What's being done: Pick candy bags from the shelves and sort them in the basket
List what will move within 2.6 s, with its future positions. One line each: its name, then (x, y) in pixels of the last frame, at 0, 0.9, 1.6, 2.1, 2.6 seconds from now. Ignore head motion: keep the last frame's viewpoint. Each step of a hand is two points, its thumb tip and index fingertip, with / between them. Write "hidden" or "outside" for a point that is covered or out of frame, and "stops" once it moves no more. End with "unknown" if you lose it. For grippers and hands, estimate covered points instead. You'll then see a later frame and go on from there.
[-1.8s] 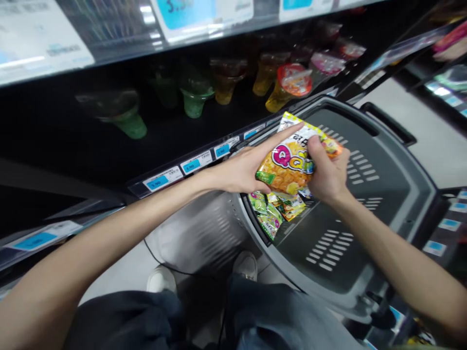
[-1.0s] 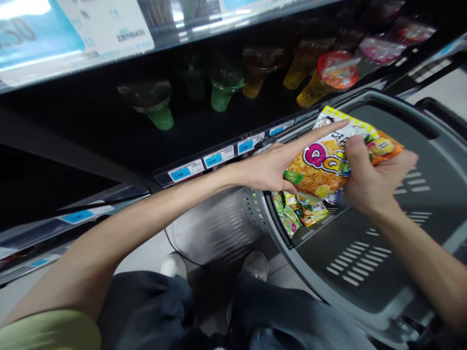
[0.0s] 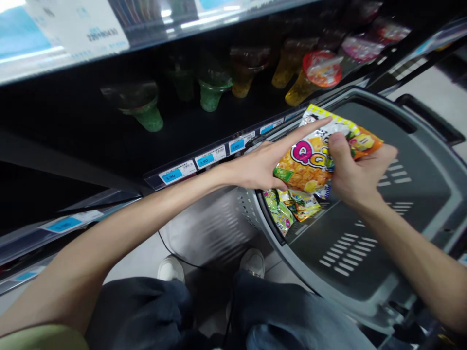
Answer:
yellow pineapple QQ candy bag: (321, 152) (324, 152) (329, 141) (323, 135) (320, 134)
left hand: (305, 192)/(333, 117) (305, 195)/(337, 112) (303, 184)/(336, 115) (286, 161)/(316, 129) (311, 155)/(307, 130)
right hand: (335, 135)/(334, 156) (333, 136)/(328, 151) (343, 128)/(341, 125) (355, 128)/(319, 130) (326, 141)/(331, 132)

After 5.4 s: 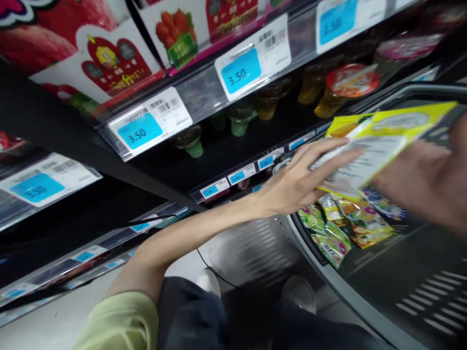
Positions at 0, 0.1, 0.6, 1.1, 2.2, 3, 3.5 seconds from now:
yellow pineapple QQ candy bag: (376, 148) (369, 142) (371, 149) (361, 152) stops
left hand: (326, 182)/(354, 156) (321, 179)/(346, 150) (341, 192)/(359, 133) (330, 186)/(342, 129) (329, 187)/(339, 129) (330, 187)/(344, 131) (322, 185)/(355, 132)
right hand: (463, 109)/(378, 127) (402, 140)/(346, 137) (386, 138)/(373, 131) (387, 143)/(376, 132) (395, 140)/(379, 131) (390, 141)/(373, 132) (368, 146)/(357, 135)

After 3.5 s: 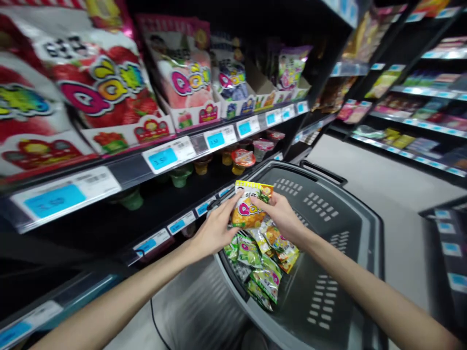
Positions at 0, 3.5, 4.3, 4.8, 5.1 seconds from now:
left hand: (238, 227)/(243, 191) (237, 225)/(250, 207) (240, 226)/(245, 224) (240, 226)/(247, 222) (242, 226)/(252, 214)
right hand: (250, 200)/(249, 191) (274, 66)/(260, 67) (264, 236)/(258, 225) (260, 234)/(260, 229) (260, 218)/(260, 216)

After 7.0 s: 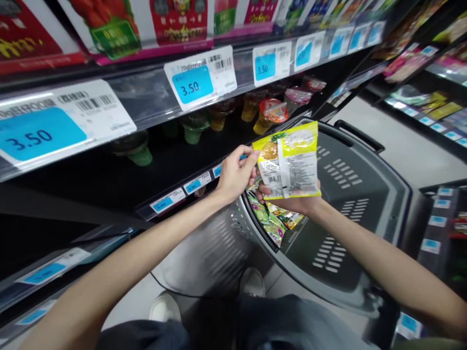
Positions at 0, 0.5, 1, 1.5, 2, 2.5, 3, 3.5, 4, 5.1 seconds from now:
left hand: (264, 151)/(255, 159) (283, 182)/(276, 145) (265, 190)/(280, 145) (265, 191)/(283, 145) stops
right hand: (297, 166)/(264, 169) (280, 164)/(270, 160) (293, 154)/(282, 156) (301, 150)/(291, 155) (306, 152)/(301, 155) (307, 150)/(304, 154) (306, 150)/(300, 151) (305, 150)/(301, 151) (305, 150)/(301, 151) (305, 150)/(297, 151)

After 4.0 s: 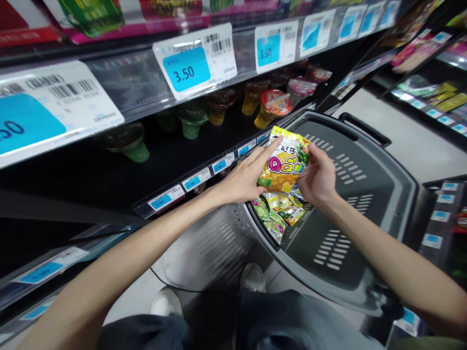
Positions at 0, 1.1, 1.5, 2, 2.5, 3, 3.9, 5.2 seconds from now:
yellow pineapple QQ candy bag: (285, 160) (284, 160) (284, 160) (284, 160) (284, 160) (283, 160) (282, 157) (307, 151)
left hand: (266, 189)/(288, 138) (266, 189)/(288, 138) (265, 189)/(288, 138) (265, 188)/(288, 138) (265, 188)/(288, 139) (265, 188)/(287, 139) (262, 179)/(292, 145) (273, 177)/(272, 149)
right hand: (309, 144)/(305, 145) (309, 144)/(301, 145) (308, 144)/(299, 145) (308, 144)/(299, 145) (309, 144)/(299, 146) (299, 149)/(294, 151) (314, 140)/(296, 144) (357, 126)/(328, 148)

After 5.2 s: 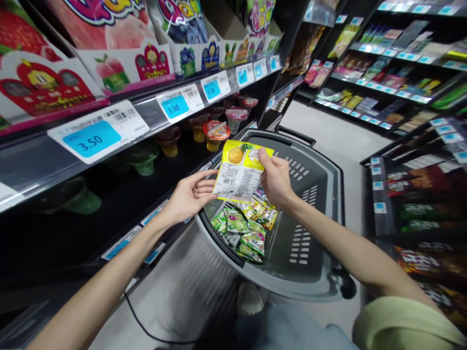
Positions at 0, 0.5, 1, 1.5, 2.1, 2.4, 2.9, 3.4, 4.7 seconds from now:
yellow pineapple QQ candy bag: (242, 171) (242, 171) (242, 171) (242, 172) (238, 173) (235, 182) (215, 178) (246, 168) (242, 163)
left hand: (222, 199)/(219, 173) (221, 199)/(219, 171) (220, 200)/(219, 170) (220, 198)/(218, 168) (219, 192)/(218, 167) (227, 210)/(237, 180) (218, 191)/(220, 175) (233, 198)/(231, 181) (227, 196)/(223, 178)
right hand: (263, 149)/(256, 166) (262, 149)/(255, 166) (261, 148)/(254, 166) (259, 149)/(255, 167) (247, 158)/(242, 161) (242, 163)/(232, 169) (232, 188)/(224, 174) (261, 154)/(259, 159) (261, 151)/(262, 157)

